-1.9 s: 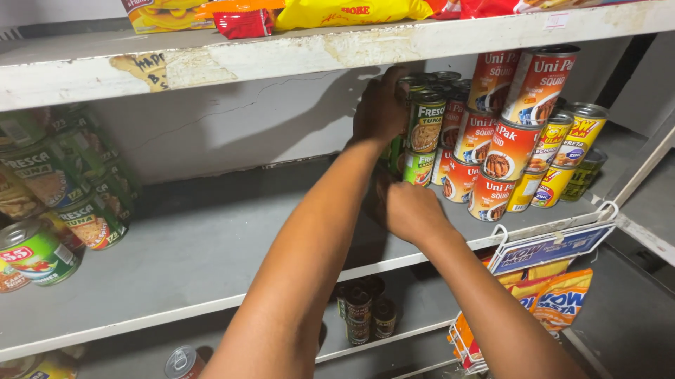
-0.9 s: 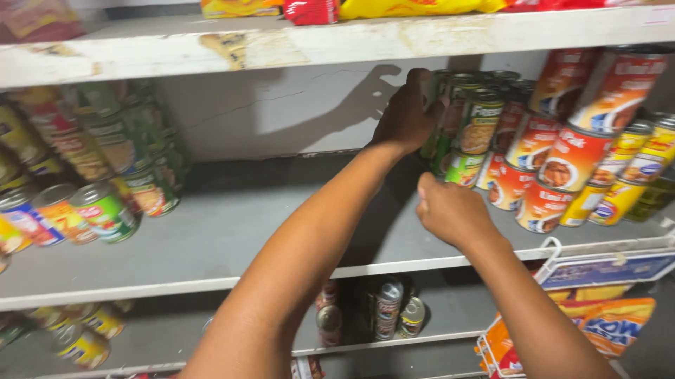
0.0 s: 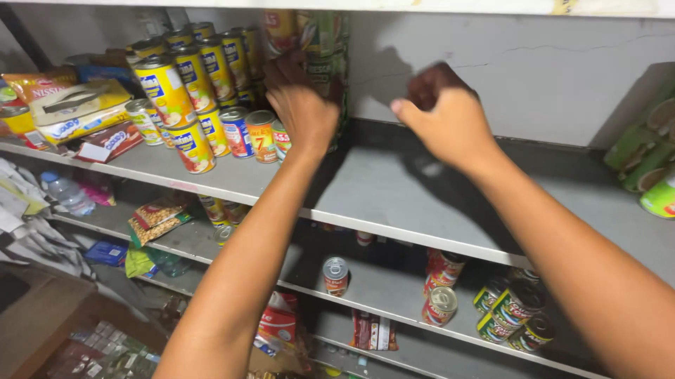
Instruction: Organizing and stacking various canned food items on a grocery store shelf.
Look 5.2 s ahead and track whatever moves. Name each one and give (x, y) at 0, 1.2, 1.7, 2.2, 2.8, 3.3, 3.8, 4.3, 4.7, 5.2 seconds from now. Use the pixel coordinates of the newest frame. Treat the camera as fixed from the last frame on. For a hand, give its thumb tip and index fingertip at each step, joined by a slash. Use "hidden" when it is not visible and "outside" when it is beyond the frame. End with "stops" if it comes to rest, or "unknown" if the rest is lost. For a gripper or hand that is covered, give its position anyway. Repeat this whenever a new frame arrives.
light green Fresca sardines can: (320, 32) (325, 14) (334, 20) (369, 28) (478, 45) (427, 85) (518, 90) outside outside outside
green Fresca tuna can: (323, 76) (323, 66) (331, 71) (353, 75) (419, 97) (404, 141) (408, 137) (445, 148) (474, 157) (597, 186)
green Fresca spicy tuna can: hidden (341, 96) (351, 123) (361, 148) (368, 142) (373, 136) (373, 131) (357, 146) stops
left hand: (338, 76)/(296, 52) (340, 92)/(304, 55) (336, 101)/(306, 56) (375, 110)/(334, 60) (393, 121)/(356, 77) (388, 131)/(369, 89) (392, 127)/(383, 92) (423, 151)/(439, 128) (480, 147)/(490, 126) (605, 175)/(623, 164)
right hand: (397, 105)/(419, 87) (304, 24)/outside (312, 34)/(348, 19) (344, 34)/(375, 26) (449, 44)/(457, 58) (400, 100)/(433, 89) (501, 103)/(519, 95) (660, 231)/outside (669, 221)/outside outside

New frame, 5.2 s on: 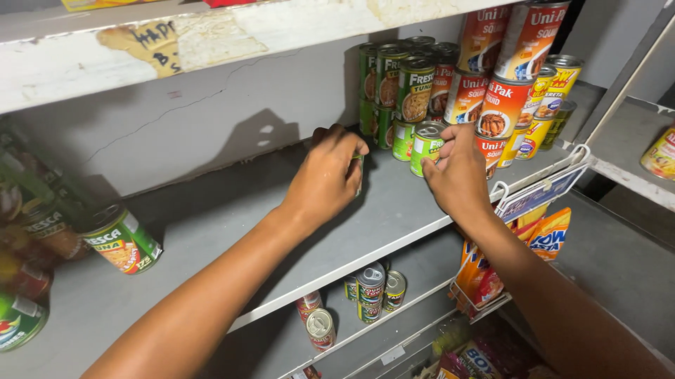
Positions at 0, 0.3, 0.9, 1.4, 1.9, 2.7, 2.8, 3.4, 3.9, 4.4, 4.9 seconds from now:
green Fresca tuna can: (356, 174) (362, 168) (361, 162) (374, 160) (442, 100) (448, 105) (449, 104) (446, 100) (443, 101) (441, 110) (441, 110)
left hand: (356, 163)/(360, 150) (361, 146)/(358, 135) (369, 164)/(354, 131) (382, 156)/(367, 124) (456, 91)/(435, 55) (463, 92)/(453, 68) (465, 91)/(454, 67) (456, 102)/(435, 55) (452, 107)/(426, 63) (371, 163)/(348, 127) (192, 241)/(144, 207)
right hand: (423, 162)/(447, 135) (430, 160)/(452, 137) (437, 159)/(442, 150) (431, 164)/(441, 161) (440, 157)/(450, 149) (442, 156)/(455, 145) (441, 156)/(455, 146) (441, 156)/(454, 144) (438, 156)/(452, 145) (431, 159)/(445, 157) (370, 168)/(387, 166)

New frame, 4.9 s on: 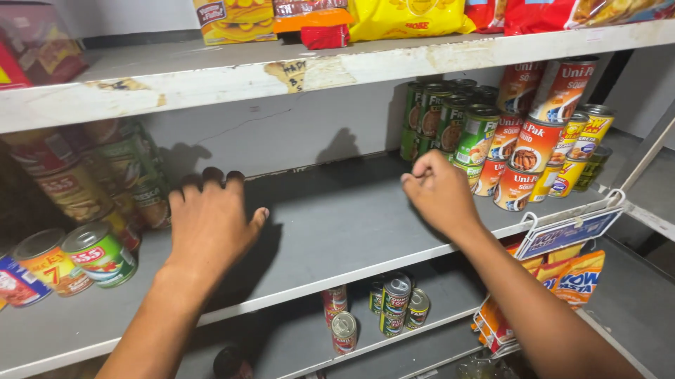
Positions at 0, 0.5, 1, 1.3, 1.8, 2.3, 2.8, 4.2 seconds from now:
green Fresca spicy tuna can: (208, 214) (208, 212) (207, 210) (206, 212) (220, 206) (224, 203) (234, 212) (399, 196)
green 555 sardines can: (100, 255) (100, 255) (100, 255) (100, 255) (115, 241) (121, 243) (145, 244) (278, 209)
left hand: (264, 214)/(233, 185) (231, 221)/(207, 189) (191, 221)/(168, 191) (176, 239)/(178, 217) (122, 257)/(86, 238) (129, 252)/(99, 242) (149, 250)/(101, 223) (289, 225)/(264, 193)
right hand: (406, 177)/(421, 176) (264, 210)/(272, 191) (222, 226)/(212, 185) (196, 231)/(203, 186) (213, 226)/(220, 185) (211, 216)/(231, 189) (223, 218)/(241, 189) (396, 203)/(406, 170)

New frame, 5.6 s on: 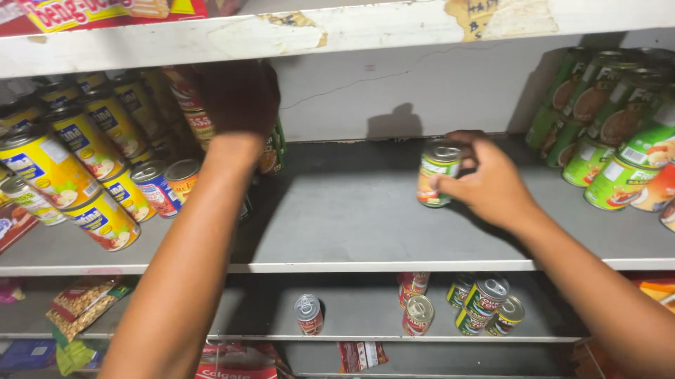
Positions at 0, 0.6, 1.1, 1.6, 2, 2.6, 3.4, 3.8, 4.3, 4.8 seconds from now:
green Fresca spicy tuna can: (438, 175) (339, 161) (334, 156) (336, 158) (337, 158) (341, 159) (388, 130) (386, 144) (383, 143) (387, 147)
green Fresca tuna can: hidden hidden hidden (269, 78) (320, 77) (313, 79) (353, 105) (347, 112) (341, 112) (340, 113)
left hand: (270, 68)/(247, 28) (261, 54)/(233, 24) (277, 65)/(254, 55) (281, 69)/(247, 58) (333, 84)/(303, 64) (331, 85)/(293, 59) (368, 121)/(338, 92) (367, 128)/(331, 98) (364, 125)/(326, 92) (356, 124)/(331, 95)
right hand: (439, 182)/(453, 140) (334, 167)/(348, 128) (330, 167)/(345, 137) (330, 172)/(347, 144) (331, 173)/(347, 145) (333, 175)/(350, 150) (369, 141)/(401, 127) (375, 156)/(396, 134) (371, 152)/(397, 125) (377, 155)/(402, 129)

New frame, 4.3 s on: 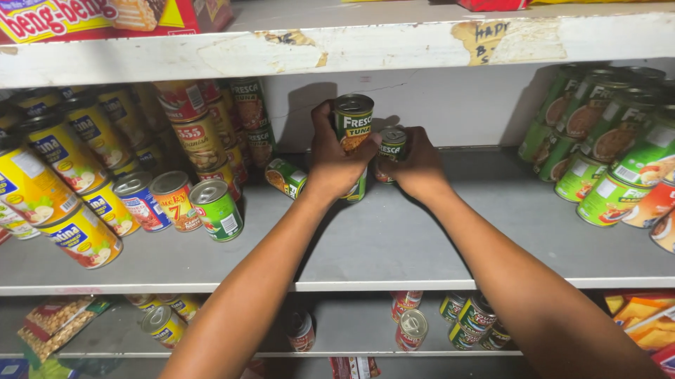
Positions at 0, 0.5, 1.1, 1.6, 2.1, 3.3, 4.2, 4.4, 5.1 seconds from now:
green Fresca spicy tuna can: (390, 155) (395, 159) (540, 203) (656, 229) (662, 219) outside (674, 215) (672, 216) (668, 215)
green Fresca tuna can: (353, 123) (351, 123) (346, 124) (354, 117) (485, 164) outside outside stops
left hand: (375, 137)/(336, 103) (366, 136)/(341, 106) (362, 137)/(336, 110) (371, 132)/(348, 103) (507, 186)/(475, 137) outside/(638, 171) (672, 239)/(623, 198) (672, 238)/(622, 200) (661, 246)/(617, 203)
right hand: (379, 164)/(404, 136) (385, 167)/(410, 141) (531, 212)/(560, 172) (647, 241)/outside (656, 234)/outside outside outside outside outside

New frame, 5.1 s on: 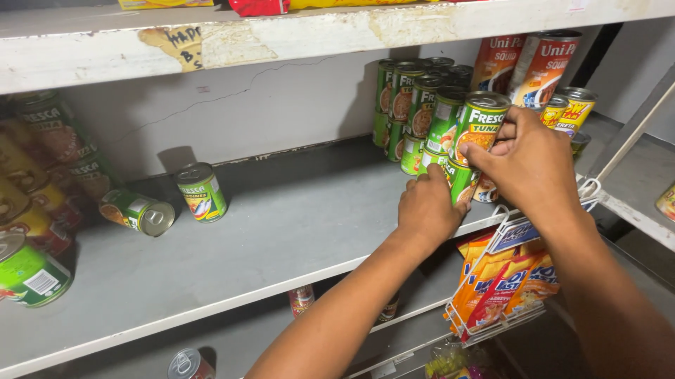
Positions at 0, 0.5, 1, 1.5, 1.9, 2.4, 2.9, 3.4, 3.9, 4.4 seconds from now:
green Fresca spicy tuna can: (462, 182) (459, 183) (463, 184) (463, 184) (463, 186) (449, 194) stops
green Fresca tuna can: (479, 130) (480, 130) (481, 130) (481, 131) (481, 131) (465, 142) stops
green Fresca sardines can: (201, 193) (201, 193) (201, 193) (201, 193) (201, 193) (201, 193) (201, 193) (203, 192) (238, 168) (270, 162)
dark green Fresca tuna can: (137, 212) (137, 212) (137, 212) (137, 212) (137, 212) (137, 212) (137, 212) (159, 210) (179, 177) (244, 164)
left hand: (468, 207)/(436, 178) (473, 211)/(434, 181) (468, 209)/(440, 183) (469, 209)/(436, 181) (467, 207)/(434, 181) (434, 210)/(412, 191) (258, 199)/(256, 191) (133, 236)/(145, 184) (174, 198)/(161, 163) (245, 165)/(224, 146)
right hand: (466, 147)/(497, 119) (472, 151)/(504, 120) (475, 151)/(504, 118) (476, 151)/(503, 119) (475, 152)/(498, 123) (474, 150)/(518, 105) (257, 193)/(273, 148) (178, 214)/(206, 153) (234, 182)/(223, 141) (263, 176)/(267, 132)

